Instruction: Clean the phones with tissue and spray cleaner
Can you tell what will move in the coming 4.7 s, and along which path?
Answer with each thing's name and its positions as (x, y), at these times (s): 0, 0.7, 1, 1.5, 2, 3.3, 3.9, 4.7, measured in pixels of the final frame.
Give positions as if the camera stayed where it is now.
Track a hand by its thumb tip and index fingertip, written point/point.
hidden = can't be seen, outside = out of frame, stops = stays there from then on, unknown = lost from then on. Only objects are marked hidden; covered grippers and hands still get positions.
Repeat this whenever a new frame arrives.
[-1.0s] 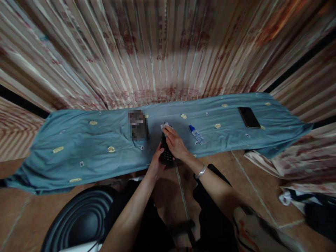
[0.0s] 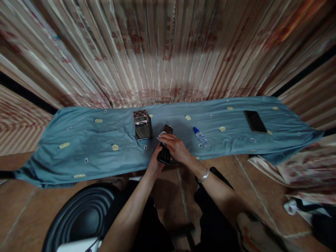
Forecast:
black flip phone: (166, 145) (167, 145) (165, 146) (174, 149) (178, 144) (167, 136) (169, 135) (166, 135)
small white tissue: (161, 136) (163, 131) (160, 136) (178, 128) (185, 129) (171, 137) (170, 138) (162, 142)
left hand: (162, 147)/(165, 141) (165, 149)/(167, 142) (164, 152)/(165, 141) (170, 151)/(173, 147) (173, 149)/(176, 144) (163, 139)/(165, 136) (166, 139)/(167, 136) (157, 136)/(165, 136)
right hand: (165, 143)/(156, 140) (170, 139)/(160, 133) (165, 144)/(155, 140) (182, 136)/(175, 127) (185, 133)/(185, 125) (176, 143)/(168, 138) (176, 144)/(167, 139) (169, 149)/(158, 144)

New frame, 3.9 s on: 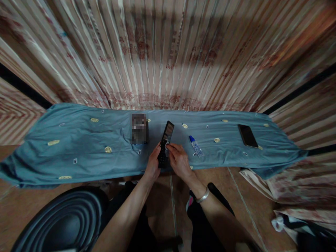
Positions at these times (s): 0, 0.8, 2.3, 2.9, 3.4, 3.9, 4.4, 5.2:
black flip phone: (165, 142) (162, 141) (151, 138) (154, 137) (162, 141) (167, 144) stops
small white tissue: (166, 145) (158, 149) (152, 157) (160, 150) (167, 144) stops
left hand: (162, 146)/(164, 142) (153, 141)/(161, 142) (145, 142)/(153, 141) (148, 143)/(154, 142) (157, 145)/(161, 143) (163, 148)/(166, 145) (157, 145)/(164, 145) (160, 144)/(167, 145)
right hand: (171, 151)/(163, 145) (164, 156)/(154, 150) (158, 165)/(149, 160) (165, 157)/(157, 149) (171, 151)/(164, 145) stops

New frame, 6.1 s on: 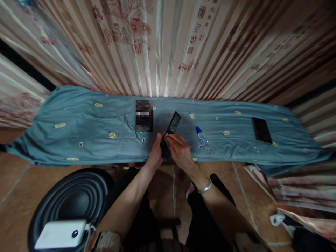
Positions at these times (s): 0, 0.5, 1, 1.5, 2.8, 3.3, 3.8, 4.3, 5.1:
black flip phone: (170, 133) (167, 133) (173, 134) (172, 134) (174, 137) (178, 141) (178, 141) (179, 142) (179, 143)
small white tissue: (166, 137) (163, 140) (172, 132) (172, 133) (183, 127) (180, 136) (178, 137) (182, 135) (191, 132)
left hand: (162, 131)/(170, 134) (159, 131)/(167, 132) (169, 136)/(173, 135) (170, 137)/(173, 134) (172, 139)/(175, 136) (174, 141)/(177, 138) (173, 141)/(176, 138) (175, 143)/(176, 140) (174, 143)/(178, 142)
right hand: (172, 143)/(163, 138) (169, 145)/(160, 141) (176, 140)/(169, 132) (176, 140)/(168, 132) (179, 139)/(173, 128) (182, 134)/(176, 128) (180, 136)/(175, 130) (185, 132)/(179, 127) (196, 127)/(192, 124)

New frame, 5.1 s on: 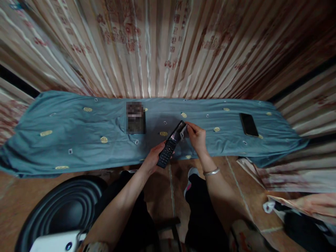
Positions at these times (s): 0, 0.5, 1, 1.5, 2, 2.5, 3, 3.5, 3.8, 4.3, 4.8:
black flip phone: (172, 143) (170, 139) (165, 136) (169, 140) (163, 136) (161, 134) stops
small white tissue: (183, 132) (181, 135) (174, 140) (178, 137) (172, 142) (170, 142) (170, 141) (167, 141) (163, 140) (160, 141) (159, 137)
left hand: (166, 143)/(170, 142) (162, 142)/(170, 140) (157, 140)/(162, 140) (161, 142)/(169, 140) (156, 139)/(161, 136) (155, 137)/(158, 137) (153, 138)/(157, 138) (154, 138)/(160, 135) stops
right hand: (187, 126)/(183, 123) (182, 128)/(179, 128) (172, 133)/(170, 135) (178, 128)/(176, 129) (170, 135)/(169, 136) (167, 136)/(166, 137) (165, 139)/(166, 136) (167, 137)/(165, 134) (165, 139)/(164, 134) (162, 140)/(160, 135) (163, 143)/(156, 137)

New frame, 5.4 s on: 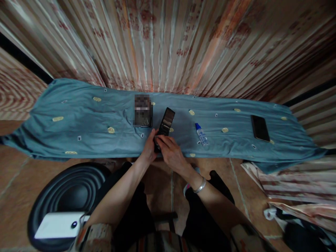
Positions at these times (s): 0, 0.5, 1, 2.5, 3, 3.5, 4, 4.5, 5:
black flip phone: (164, 129) (159, 126) (160, 125) (165, 129) (163, 127) (169, 131) (167, 130) (163, 127) (156, 124)
small white tissue: (156, 141) (159, 141) (163, 141) hidden hidden hidden hidden hidden (165, 148)
left hand: (156, 128)/(162, 131) (152, 126)/(159, 127) (154, 128)/(162, 125) (156, 130)/(164, 131) (152, 127)/(162, 129) (160, 128)/(167, 130) (157, 126)/(167, 129) (157, 126)/(166, 133) (149, 125)/(158, 126)
right hand: (162, 147)/(153, 138) (159, 154)/(149, 144) (168, 149)/(159, 140) (161, 153)/(154, 145) (160, 157)/(151, 148) (169, 142)/(162, 133) (161, 153)/(154, 147) (162, 151)/(155, 148) (165, 146)/(161, 142)

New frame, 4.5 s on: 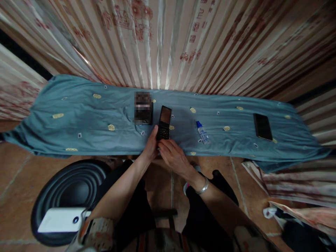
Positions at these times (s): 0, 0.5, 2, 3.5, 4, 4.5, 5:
black flip phone: (164, 125) (157, 122) (176, 136) (174, 137) (172, 134) (168, 129) (168, 128)
small white tissue: hidden (165, 147) (191, 125) (170, 131) stops
left hand: (157, 124)/(166, 131) (149, 122)/(158, 124) (170, 135)/(175, 135) (169, 134)/(174, 134) (168, 131)/(173, 133) (161, 127)/(169, 129) (161, 128)/(167, 129)
right hand: (162, 149)/(155, 146) (165, 144)/(161, 140) (193, 124)/(189, 119) (173, 138)/(166, 130) (174, 138)/(166, 130) (177, 138)/(169, 131) (177, 137)/(169, 131)

